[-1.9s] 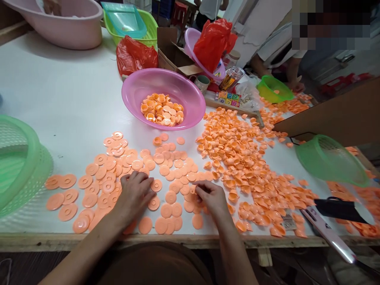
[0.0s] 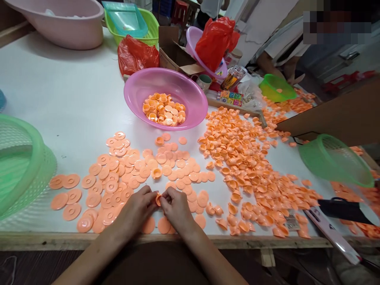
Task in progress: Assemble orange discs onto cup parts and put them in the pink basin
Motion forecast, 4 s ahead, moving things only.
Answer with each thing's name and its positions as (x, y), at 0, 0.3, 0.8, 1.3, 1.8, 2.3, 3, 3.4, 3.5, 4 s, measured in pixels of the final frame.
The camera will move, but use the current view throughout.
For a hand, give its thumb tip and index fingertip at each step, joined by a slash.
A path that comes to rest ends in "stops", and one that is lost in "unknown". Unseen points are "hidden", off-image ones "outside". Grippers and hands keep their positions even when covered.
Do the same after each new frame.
small orange plastic cup: (156, 173) (156, 173) (156, 173) (156, 173) (156, 173) (156, 173) (156, 173) (156, 173) (161, 139) (153, 160)
orange plastic disc: (156, 176) (156, 176) (156, 176) (156, 176) (156, 176) hidden hidden hidden hidden (154, 163)
small orange plastic cup: (159, 199) (156, 197) (157, 189) (159, 199) (169, 208) (165, 192) (161, 139) hidden hidden hidden
orange plastic disc: (157, 203) (156, 201) (158, 198) (160, 196) (170, 202) (165, 189) (161, 136) hidden hidden hidden
left hand: (157, 200)/(159, 203) (155, 201)/(160, 194) (156, 193)/(156, 194) (154, 200)/(156, 192) (166, 209)/(173, 202) (161, 193)/(166, 190) (163, 140)/(160, 135) (162, 133)/(161, 130) (164, 144)/(165, 137) (164, 162)/(161, 157)
right hand: (163, 198)/(161, 202) (163, 198)/(161, 203) (162, 192)/(159, 197) (157, 209)/(159, 195) (170, 211)/(168, 201) (169, 201)/(169, 187) (177, 197)/(171, 194) (205, 194)/(199, 191) (211, 191)/(205, 189) (206, 186)/(199, 184)

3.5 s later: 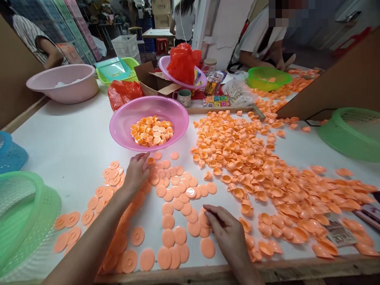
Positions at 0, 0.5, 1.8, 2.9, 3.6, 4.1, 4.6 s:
small orange plastic cup: (150, 162) (144, 185) hidden hidden hidden hidden hidden
small orange plastic cup: hidden hidden hidden (203, 239) (220, 242) hidden hidden
left hand: (152, 166)/(152, 159) (148, 186)/(149, 180) (138, 126)/(131, 118) (129, 213)/(136, 204) (138, 229)/(141, 221) unknown
right hand: (206, 210)/(202, 207) (196, 204)/(192, 202) (197, 210)/(193, 203) (206, 230)/(201, 229) (221, 245)/(220, 240) unknown

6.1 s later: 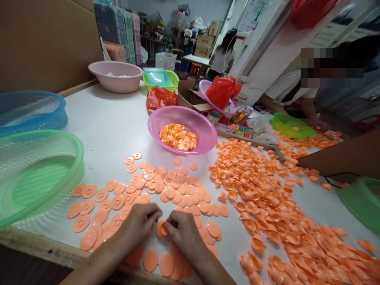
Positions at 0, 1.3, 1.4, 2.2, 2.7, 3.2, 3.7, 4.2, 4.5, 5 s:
small orange plastic cup: hidden hidden (235, 201) (173, 211) (157, 189) (156, 185) (183, 144) hidden hidden hidden
orange plastic disc: hidden hidden hidden (155, 191) (156, 192) (155, 189) (183, 146) hidden hidden hidden
small orange plastic cup: hidden hidden hidden hidden hidden hidden hidden (222, 193) (179, 201) (167, 203)
left hand: (157, 208)/(157, 215) (146, 207)/(150, 194) (148, 205)/(156, 196) (147, 208)/(150, 203) (151, 190)/(152, 196) (154, 187)/(154, 191) (154, 202)/(154, 193) (155, 204)/(152, 205) (156, 207)/(160, 204) (157, 207)/(160, 205)
right hand: (172, 220)/(169, 227) (238, 204)/(234, 198) (237, 202)/(233, 196) (178, 208)/(175, 214) (162, 188)/(158, 190) (160, 186)/(157, 189) (184, 146)/(181, 145) (222, 195)/(223, 196) (187, 200)/(185, 200) (170, 202)/(169, 205)

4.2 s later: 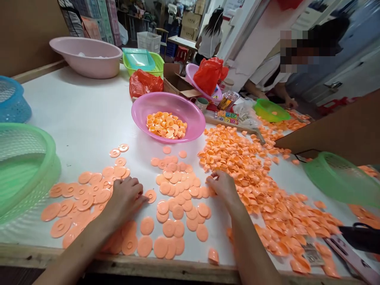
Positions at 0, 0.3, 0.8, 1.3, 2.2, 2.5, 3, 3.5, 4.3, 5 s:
small orange plastic cup: (211, 178) (170, 190) (158, 193) (153, 191) hidden hidden hidden hidden hidden hidden
small orange plastic cup: hidden hidden hidden hidden hidden (212, 163) (185, 165) (147, 168) (147, 168) (145, 170)
orange plastic disc: hidden hidden hidden hidden (131, 151) (148, 168) (148, 168) (146, 170) (147, 170) (145, 173)
left hand: (146, 195)/(143, 196) (148, 197)/(152, 195) (148, 198)/(152, 195) (148, 194)/(151, 196) (137, 159)/(134, 146) (148, 179)/(150, 162) (147, 170)/(148, 165) (146, 170)/(148, 167) (145, 167)/(144, 170) (142, 165)/(144, 167)
right hand: (211, 179)/(212, 180) (178, 188)/(176, 188) (162, 192)/(160, 195) (158, 193)/(156, 197) (194, 125)/(194, 125) (213, 161)/(214, 163) (186, 162)/(185, 160) (152, 166)/(151, 167) (150, 167)/(149, 164) (151, 164)/(150, 169)

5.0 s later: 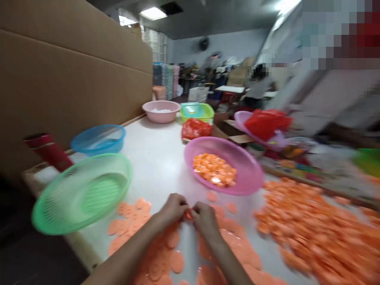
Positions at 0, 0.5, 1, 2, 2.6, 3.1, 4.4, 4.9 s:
small orange plastic cup: hidden hidden (257, 225) (192, 211) (195, 212) (201, 215) hidden hidden
orange plastic disc: hidden (176, 208) (188, 214) (191, 214) (194, 208) (201, 211) hidden hidden
small orange plastic cup: hidden hidden hidden hidden hidden hidden (283, 260) (189, 219)
left hand: (187, 206)/(188, 209) (178, 206)/(179, 206) (183, 215)/(188, 211) (186, 208)/(188, 214) (196, 211)/(197, 204) (201, 217)/(205, 209) (183, 218)/(186, 219) (182, 217)/(186, 218)
right hand: (196, 209)/(194, 215) (264, 191)/(259, 189) (256, 225)/(255, 228) (195, 215)/(188, 219) (197, 219)/(191, 216) (206, 219)/(203, 210) (276, 248)/(276, 251) (197, 222)/(191, 223)

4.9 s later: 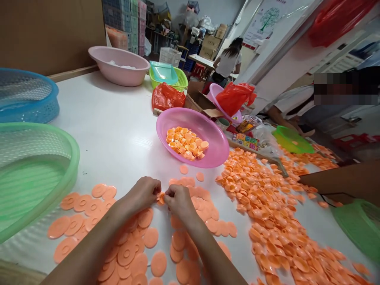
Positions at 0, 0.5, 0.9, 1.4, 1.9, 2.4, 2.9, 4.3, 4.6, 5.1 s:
small orange plastic cup: hidden hidden hidden hidden (242, 206) (180, 192) (155, 196) (166, 200) (166, 203) hidden
orange plastic disc: hidden hidden hidden (156, 205) (153, 197) (154, 197) (153, 199) (165, 196) (166, 200) hidden
left hand: (155, 196)/(158, 197) (160, 195)/(156, 199) (154, 192)/(153, 194) (152, 204)/(150, 204) (152, 200)/(155, 194) (150, 200)/(155, 193) (151, 198)/(151, 199) (168, 203)/(169, 194) (166, 203)/(171, 198) (140, 200)/(144, 198)
right hand: (169, 198)/(164, 201) (165, 194)/(163, 199) (166, 197)/(166, 199) (243, 182)/(237, 179) (236, 206)/(241, 206) (181, 191)/(175, 188) (158, 195)/(158, 197) (171, 201)/(168, 190) (171, 206)/(166, 200) (213, 150)/(216, 139)

